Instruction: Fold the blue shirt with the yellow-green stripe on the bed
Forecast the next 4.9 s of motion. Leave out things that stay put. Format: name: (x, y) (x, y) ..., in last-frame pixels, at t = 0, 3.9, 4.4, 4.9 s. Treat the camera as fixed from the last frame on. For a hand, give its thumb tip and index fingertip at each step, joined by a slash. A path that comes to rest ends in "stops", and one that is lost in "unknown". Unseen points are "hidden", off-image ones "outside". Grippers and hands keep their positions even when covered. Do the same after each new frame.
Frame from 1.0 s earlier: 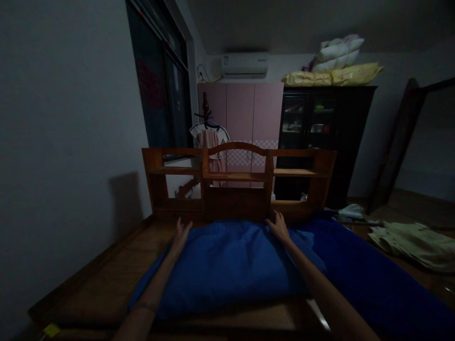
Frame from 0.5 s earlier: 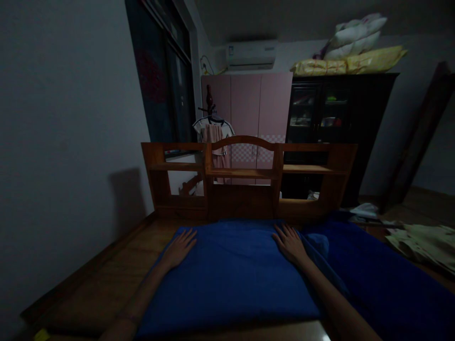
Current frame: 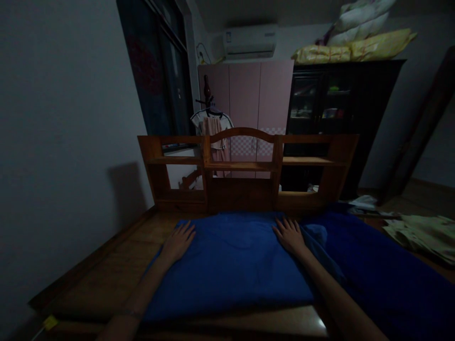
blue shirt with yellow-green stripe: (233, 263) hidden (204, 270) (197, 268)

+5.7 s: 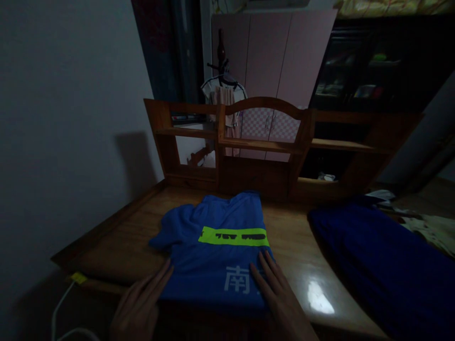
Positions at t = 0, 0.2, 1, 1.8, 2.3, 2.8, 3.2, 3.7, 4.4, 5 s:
left hand: (155, 302)/(170, 273) (159, 294)/(177, 265) (235, 201)/(235, 202) (242, 200)/(247, 194) (243, 207)/(248, 201) (245, 209)/(251, 198) stops
right hand: (273, 305)/(254, 269) (272, 298)/(258, 261) (245, 213)/(251, 201) (249, 212)/(246, 199) (248, 212)/(247, 202) (248, 213)/(246, 203) (250, 210)/(257, 193) (249, 210)/(254, 200) stops

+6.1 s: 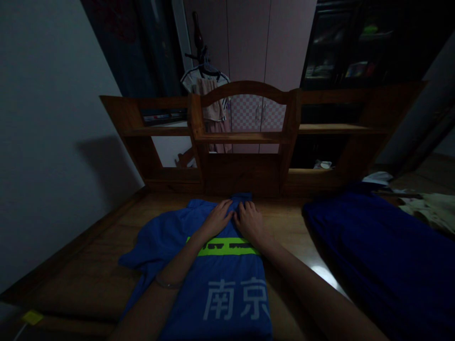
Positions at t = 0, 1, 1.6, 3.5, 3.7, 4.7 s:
left hand: (232, 212)/(235, 202) (232, 212)/(235, 202) (233, 212)/(238, 208) (234, 211)/(232, 211) (235, 211)/(233, 211) (241, 214)/(238, 215)

